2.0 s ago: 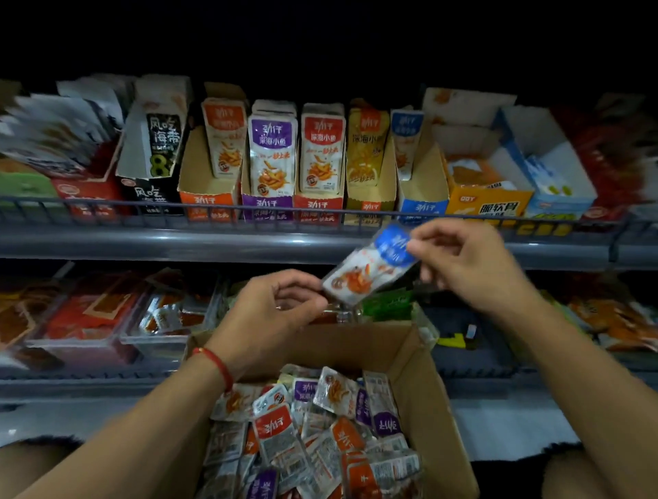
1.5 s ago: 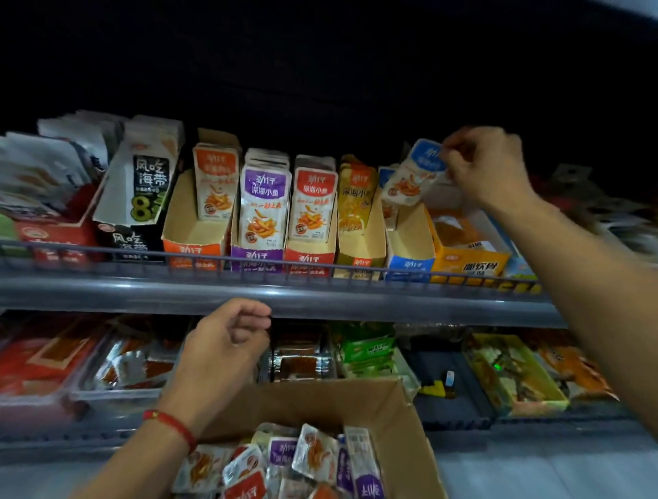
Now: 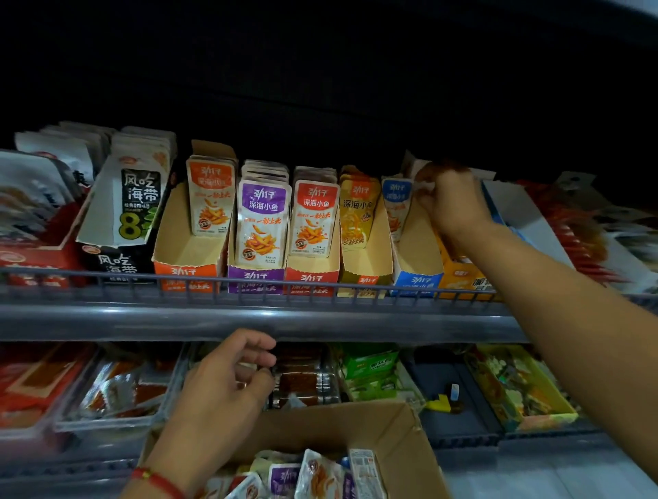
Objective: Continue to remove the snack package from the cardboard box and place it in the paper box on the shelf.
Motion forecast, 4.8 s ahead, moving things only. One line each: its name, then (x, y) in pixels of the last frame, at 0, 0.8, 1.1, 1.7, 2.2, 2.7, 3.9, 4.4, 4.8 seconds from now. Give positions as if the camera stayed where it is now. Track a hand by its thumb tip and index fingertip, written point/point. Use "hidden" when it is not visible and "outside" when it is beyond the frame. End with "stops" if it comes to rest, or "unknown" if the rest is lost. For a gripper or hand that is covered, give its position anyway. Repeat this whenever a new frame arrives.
purple and white snack packet: (325, 478) (325, 478) (331, 470) (355, 342) (277, 189) (261, 225) stops
orange and white snack packet: outside outside outside outside outside outside outside outside (328, 482)
left hand: (270, 374)/(278, 349) (311, 492)/(304, 487) (327, 463)/(323, 458) (314, 370)/(307, 358) (247, 330)/(257, 277) (256, 331)/(263, 274) (314, 431)/(324, 417) outside (313, 476)/(328, 475)
right hand: (421, 191)/(421, 181) (396, 395)/(390, 393) (396, 414)/(392, 412) (403, 346)/(398, 349) (298, 156)/(297, 156) (259, 198)/(264, 189) (373, 313)/(366, 297) (386, 397)/(372, 384) (375, 427)/(370, 421)

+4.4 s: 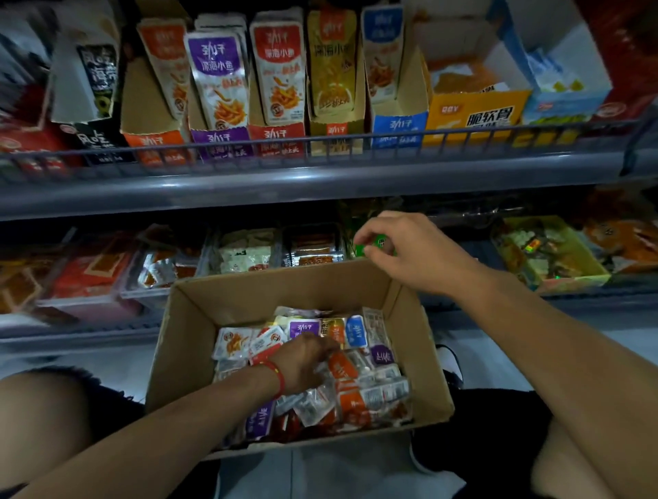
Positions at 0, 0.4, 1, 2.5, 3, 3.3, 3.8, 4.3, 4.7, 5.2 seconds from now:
orange and white snack packet: (327, 387) (321, 320) (269, 243) (175, 74) (168, 75) stops
orange and white snack packet: hidden hidden hidden hidden hidden hidden hidden (346, 317) (297, 253) (202, 180)
left hand: (323, 377)/(338, 350) (309, 316)/(319, 313) (255, 238)/(257, 248) (186, 180)/(173, 120) (177, 183)/(173, 131) (224, 259)/(234, 254) (340, 396)/(342, 386) (318, 295)/(314, 297) (270, 245)/(270, 229) (187, 186)/(183, 197)
right hand: (364, 245)/(352, 237) (353, 270)/(352, 268) (303, 226)/(293, 220) (161, 18)/(160, 7) (134, 4)/outside (234, 159)/(242, 163) (333, 286)/(326, 279) (348, 309)/(335, 294) (295, 255)/(297, 219) (207, 151)/(206, 126)

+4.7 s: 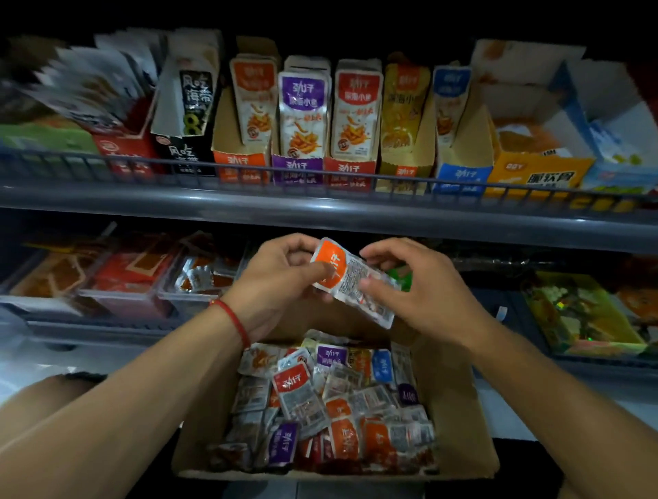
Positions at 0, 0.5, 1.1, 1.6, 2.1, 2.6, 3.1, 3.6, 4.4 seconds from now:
orange and white snack packet: (355, 282) (285, 203) (239, 67) (253, 104) stops
red and white snack packet: (300, 399) (300, 399) (300, 399) (300, 399) (300, 399) (304, 411) (322, 353) (346, 277) (377, 69)
left hand: (334, 271)/(333, 255) (269, 206)/(265, 216) (207, 173)/(200, 154) (212, 177)/(203, 155) (231, 207)/(232, 193) (302, 387)/(306, 369) (325, 404)/(315, 380) (329, 273)/(340, 266) (291, 225)/(286, 210)
right hand: (359, 284)/(362, 249) (299, 178)/(301, 156) (242, 13)/(237, 7) (251, 64)/(253, 54) (236, 48)/(247, 53) (349, 321)/(348, 322) (361, 328)/(358, 325) (391, 267)/(390, 269) (388, 17)/(390, 7)

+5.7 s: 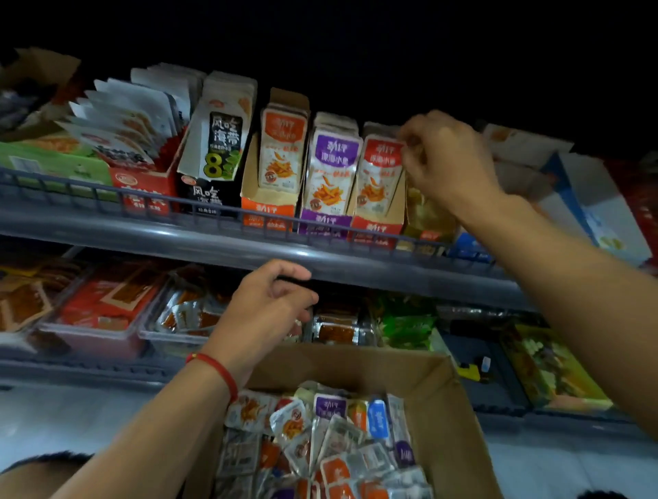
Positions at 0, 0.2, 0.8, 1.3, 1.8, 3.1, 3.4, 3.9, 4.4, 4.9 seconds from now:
orange and white snack packet: hidden hidden hidden (338, 369) (367, 272) (279, 150) stops
left hand: (312, 294)/(313, 278) (320, 341)/(322, 333) (275, 457)/(267, 439) (322, 371)/(314, 362) (316, 273)/(317, 276) (284, 251)/(287, 200) (283, 251)/(288, 197) (309, 355)/(315, 347) (322, 404)/(324, 403) (358, 370)/(337, 354)
right hand: (405, 146)/(403, 133) (405, 252)/(396, 246) (388, 397)/(377, 389) (383, 385)/(379, 379) (411, 266)/(409, 260) (286, 115)/(284, 102) (292, 100)/(290, 97) (394, 301)/(387, 304) (416, 364)/(406, 363) (404, 380)/(399, 378)

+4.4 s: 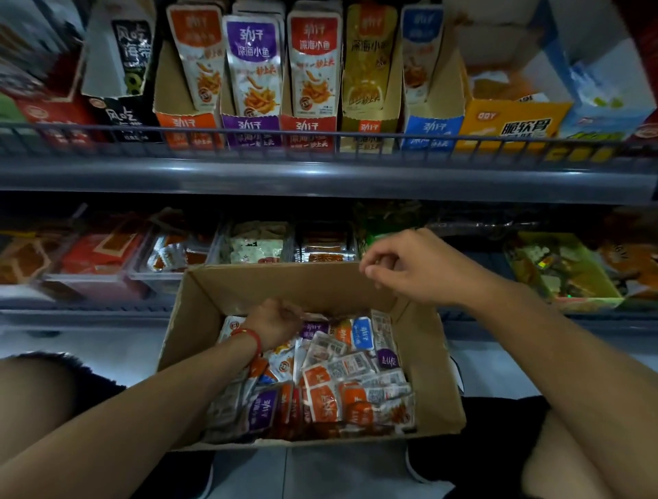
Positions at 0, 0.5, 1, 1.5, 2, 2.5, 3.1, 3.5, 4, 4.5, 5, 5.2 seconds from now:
purple and white snack packet: hidden (326, 270) (313, 193) (238, 19) (249, 78) (252, 69) stops
orange and white snack packet: (338, 369) (338, 369) (338, 369) (338, 369) (338, 369) (338, 369) (338, 369) (338, 369) (332, 303) (325, 261) (221, 85) outside
left hand: (299, 321)/(302, 320) (303, 279)/(279, 265) (260, 199)/(265, 192) (211, 168)/(200, 154) (191, 164)/(178, 145) (202, 178)/(196, 165) (307, 355)/(314, 348) (320, 377)/(324, 369) (326, 286)/(326, 291) (303, 268)/(305, 270) (164, 101)/(166, 118) (160, 111)/(144, 97)
right hand: (366, 268)/(358, 269) (356, 285)/(357, 286) (350, 189)/(345, 189) outside (245, 31)/(251, 13) (250, 8)/outside (365, 279)/(357, 274) (365, 282)/(357, 277) (330, 329)/(320, 281) (358, 239)/(349, 235) (258, 34)/(253, 18) outside

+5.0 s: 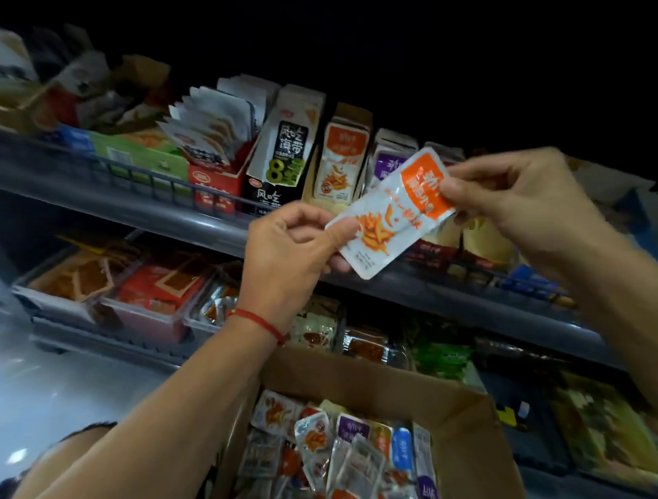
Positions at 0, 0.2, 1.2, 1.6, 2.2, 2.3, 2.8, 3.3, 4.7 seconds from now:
orange and white snack packet: (393, 213) (378, 129) (337, 165) stops
red and white snack packet: (278, 415) (278, 415) (278, 415) (278, 415) (301, 410) (305, 410) (361, 378) (422, 326) (436, 198)
left hand: (358, 222)/(340, 227) (323, 213)/(316, 200) (330, 260)/(352, 205) (323, 277)/(346, 247) (305, 432)/(310, 419) (310, 431)/(313, 419) (340, 369)/(344, 362) (386, 339)/(387, 321) (356, 289)/(356, 273)
right hand: (443, 188)/(440, 175) (410, 87)/(407, 82) (353, 126)/(356, 112) (387, 184)/(383, 182) (430, 391)/(423, 390) (430, 391)/(424, 390) (429, 397)/(426, 393) (480, 335)/(475, 331) (450, 170)/(455, 159)

